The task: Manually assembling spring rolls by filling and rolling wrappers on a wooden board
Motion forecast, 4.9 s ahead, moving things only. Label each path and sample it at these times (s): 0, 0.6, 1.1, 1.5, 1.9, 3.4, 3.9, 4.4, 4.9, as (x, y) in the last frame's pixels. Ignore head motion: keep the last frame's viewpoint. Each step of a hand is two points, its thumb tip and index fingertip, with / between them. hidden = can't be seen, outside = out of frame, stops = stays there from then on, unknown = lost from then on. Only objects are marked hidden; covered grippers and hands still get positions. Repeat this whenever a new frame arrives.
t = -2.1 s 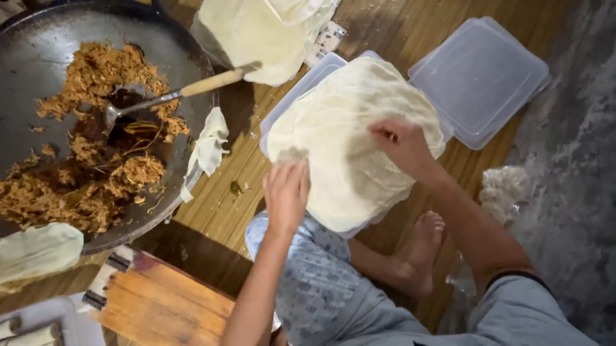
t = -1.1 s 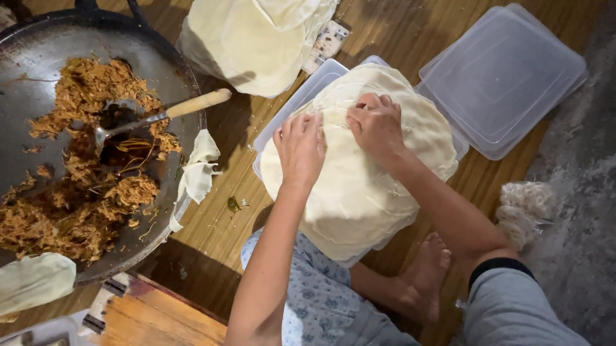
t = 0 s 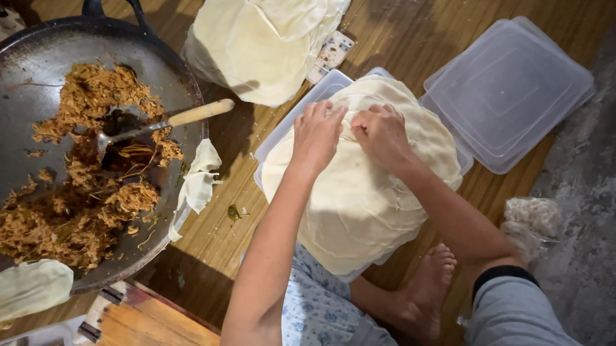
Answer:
thin pale spring roll wrapper: (354, 160) (350, 161) (342, 183) (336, 198) (332, 210) outside outside outside outside
left hand: (339, 129)/(346, 111) (341, 141)/(338, 139) (332, 183)/(331, 174) (330, 215)/(333, 205) (317, 216)/(324, 201) outside outside outside outside
right hand: (354, 130)/(359, 131) (353, 145)/(356, 117) (351, 178)/(350, 172) (344, 212)/(343, 204) (343, 228)/(339, 219) outside outside outside outside

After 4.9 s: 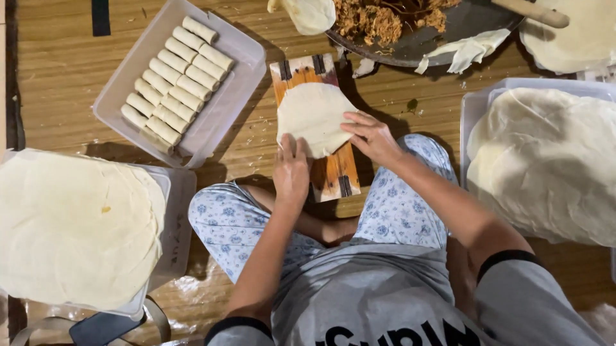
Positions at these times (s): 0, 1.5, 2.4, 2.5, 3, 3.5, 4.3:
thin pale spring roll wrapper: (314, 118) (327, 110) (327, 110) (327, 110) (323, 114) stops
pinch of shredded orange filling: hidden hidden (343, 87) (330, 123) (328, 130) (326, 125) (321, 130)
left hand: (298, 153)/(300, 138) (298, 137)/(292, 128) (298, 142)/(287, 130) (301, 149)/(299, 143) (325, 142)/(322, 141) (327, 140)/(324, 131) (316, 144)/(315, 141)
right hand: (348, 134)/(340, 126) (409, 31)/(412, 31) (351, 110)/(341, 97) (335, 137)/(326, 132) (341, 135)/(335, 129) (336, 135)/(333, 130) (326, 135)/(329, 137)

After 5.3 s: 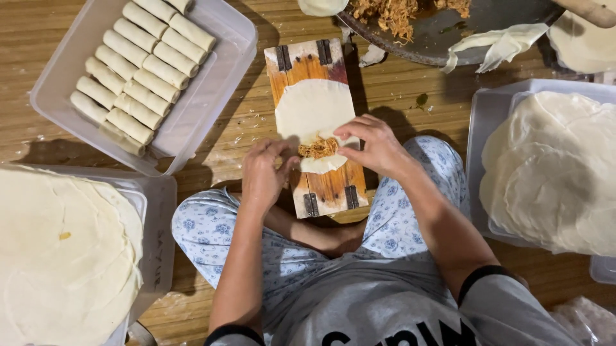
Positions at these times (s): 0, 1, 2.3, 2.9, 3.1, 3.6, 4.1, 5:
thin pale spring roll wrapper: (316, 123) (315, 116) (318, 117) (316, 117) (318, 114) (311, 114) (305, 115) (300, 116)
left hand: (297, 162)/(290, 150) (315, 162)/(317, 165) (297, 147)/(301, 126) (336, 165)/(338, 138) (338, 156)/(340, 137) (327, 176)/(325, 131) (325, 160)/(327, 132) (282, 152)/(276, 152)
right hand: (336, 149)/(336, 136) (334, 164)/(333, 153) (336, 144)/(336, 136) (353, 139)/(362, 116) (347, 175)/(355, 154) (337, 182)/(355, 153) (334, 184)/(352, 155) (294, 150)/(293, 152)

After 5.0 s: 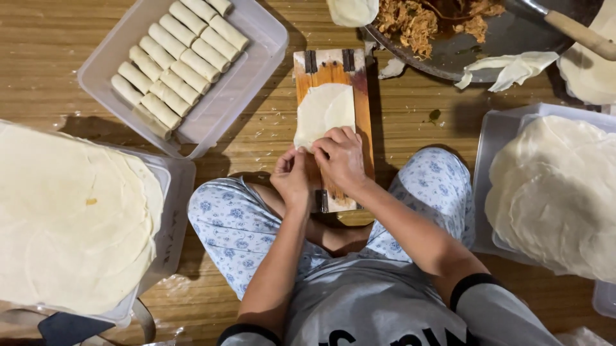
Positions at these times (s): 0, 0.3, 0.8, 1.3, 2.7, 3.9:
thin pale spring roll wrapper: (324, 115) (327, 109) (329, 112) (335, 117) (344, 107) (348, 88)
left hand: (303, 149)/(298, 148) (330, 152)/(329, 148) (329, 156)/(331, 145) (344, 152)/(335, 135) (331, 136)/(326, 123) (343, 101)/(340, 81)
right hand: (314, 147)/(314, 149) (319, 122)/(322, 110) (324, 121)/(328, 103) (353, 125)/(353, 123) (356, 137)/(359, 123) (355, 86)/(356, 84)

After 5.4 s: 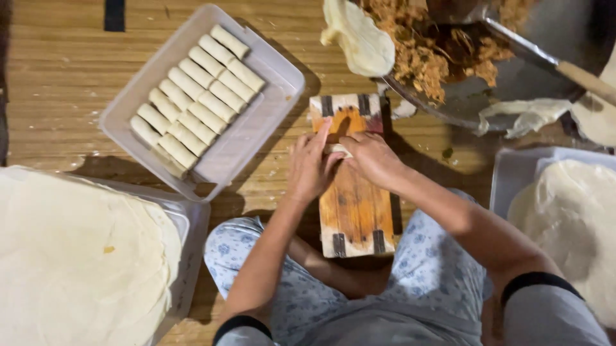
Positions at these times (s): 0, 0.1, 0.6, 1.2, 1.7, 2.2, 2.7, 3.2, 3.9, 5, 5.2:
thin pale spring roll wrapper: (338, 150) (340, 145) (258, 63) (260, 65) (261, 73) (261, 81) stops
left hand: (343, 157)/(329, 119) (333, 142)/(303, 108) (243, 139)/(215, 132) (236, 127)/(207, 119) (242, 121)/(220, 111) (278, 85)/(273, 79) (509, 185)/(533, 181) outside outside outside outside
right hand: (347, 164)/(341, 147) (342, 161)/(338, 146) (248, 73)/(258, 70) (256, 71)/(267, 62) (249, 69)/(258, 49) (375, 193)/(369, 191) (558, 275)/(562, 266) outside outside outside outside

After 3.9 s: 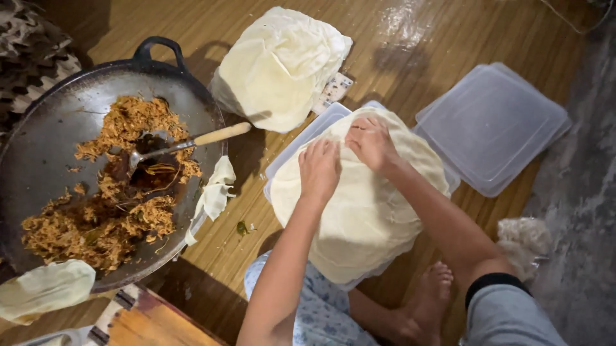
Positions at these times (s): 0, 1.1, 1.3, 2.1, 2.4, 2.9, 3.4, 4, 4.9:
thin pale spring roll wrapper: (350, 173) (349, 175) (351, 180) (350, 200) (346, 218) (310, 345) outside outside outside
left hand: (338, 158)/(338, 146) (339, 163)/(336, 164) (347, 178)/(349, 169) (334, 213)/(341, 200) (338, 251)/(344, 235) (275, 325)/(282, 323) outside outside outside
right hand: (347, 143)/(350, 142) (352, 162)/(353, 159) (349, 169)/(349, 154) (374, 204)/(365, 198) (377, 234)/(369, 230) (323, 301)/(336, 312) outside outside outside

